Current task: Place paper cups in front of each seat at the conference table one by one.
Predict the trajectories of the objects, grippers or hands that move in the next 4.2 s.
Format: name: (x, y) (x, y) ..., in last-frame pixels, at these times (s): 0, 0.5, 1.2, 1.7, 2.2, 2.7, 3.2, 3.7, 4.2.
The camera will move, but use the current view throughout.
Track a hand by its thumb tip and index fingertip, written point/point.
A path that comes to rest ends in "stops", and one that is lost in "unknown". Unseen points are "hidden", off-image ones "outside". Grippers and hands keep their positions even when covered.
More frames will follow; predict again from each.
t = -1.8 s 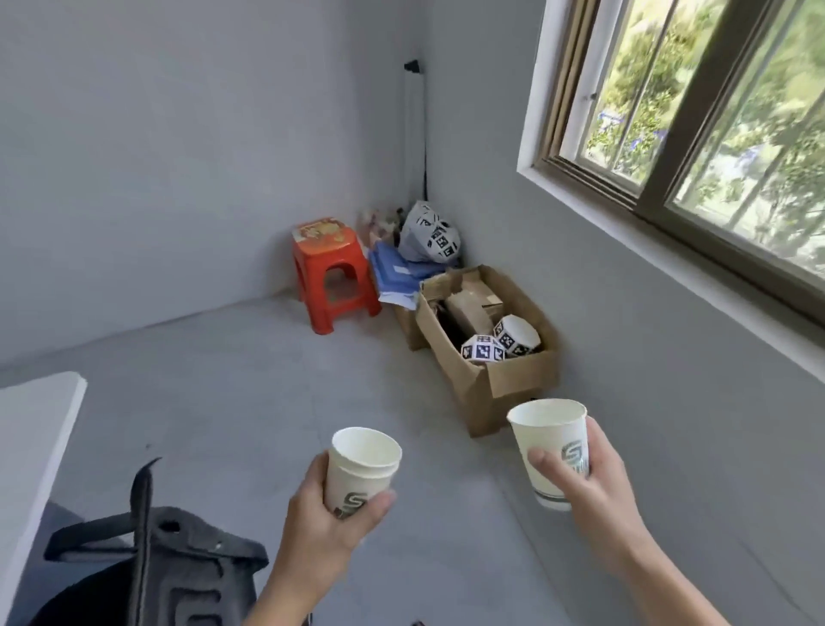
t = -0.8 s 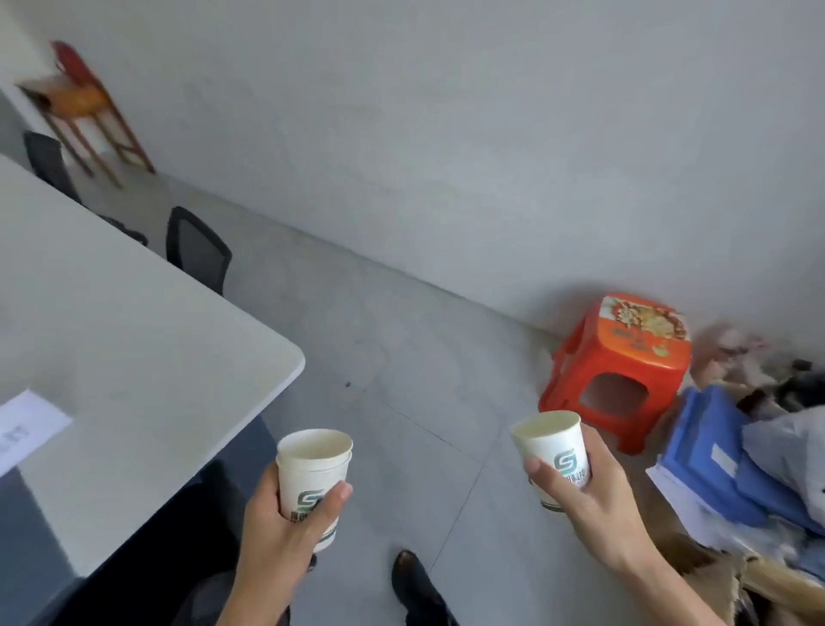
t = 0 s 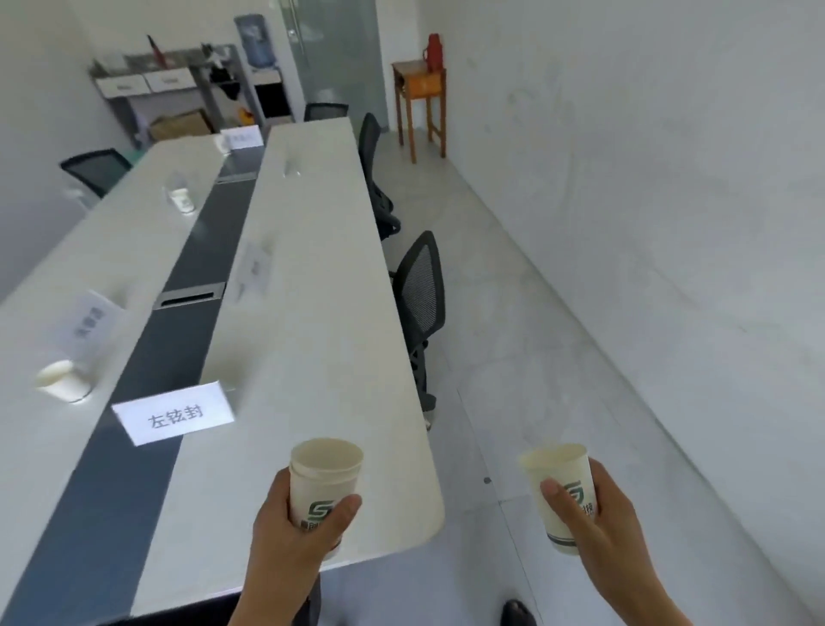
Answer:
white paper cup with green logo: (562, 494) (380, 374) (257, 358) (258, 366) stops
white paper cup with green logo: (326, 462) (210, 413) (91, 395) (120, 349) (265, 288) (511, 301) (556, 188) (596, 131) (548, 87)
white paper cup with green logo: (324, 506) (226, 496) (134, 459) (166, 414) (292, 363) (483, 367) (520, 281) (516, 197) (464, 161)
left hand: (363, 504)/(330, 480) (265, 476)/(231, 482) (167, 444)/(138, 451) (193, 408)/(166, 406) (318, 375)/(294, 339) (510, 392)/(492, 338) (543, 292)/(527, 267) (532, 204)/(516, 194) (479, 165)/(463, 160)
right hand: (551, 497)/(546, 472) (366, 378)/(370, 358) (247, 371)/(259, 346) (268, 367)/(277, 348) (320, 343)/(323, 340) (510, 363)/(509, 360) (546, 262)/(539, 256) (593, 178)/(599, 178) (544, 134)/(541, 138)

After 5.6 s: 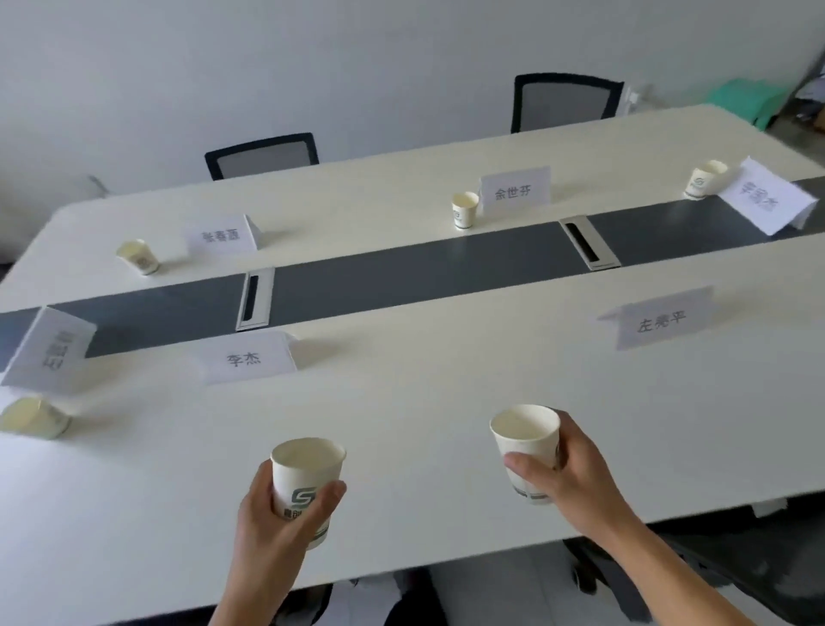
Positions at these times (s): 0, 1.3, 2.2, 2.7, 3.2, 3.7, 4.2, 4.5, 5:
white paper cup with green logo: (527, 450) (340, 311) stops
white paper cup with green logo: (307, 485) (249, 343) (419, 459) (756, 621) outside outside outside outside outside
left hand: (344, 496)/(321, 470) (268, 345)/(256, 342) (424, 497)/(424, 447) outside/(780, 594) outside outside outside outside outside
right hand: (511, 463)/(521, 424) (328, 329)/(348, 295) (554, 546)/(555, 537) outside outside unknown

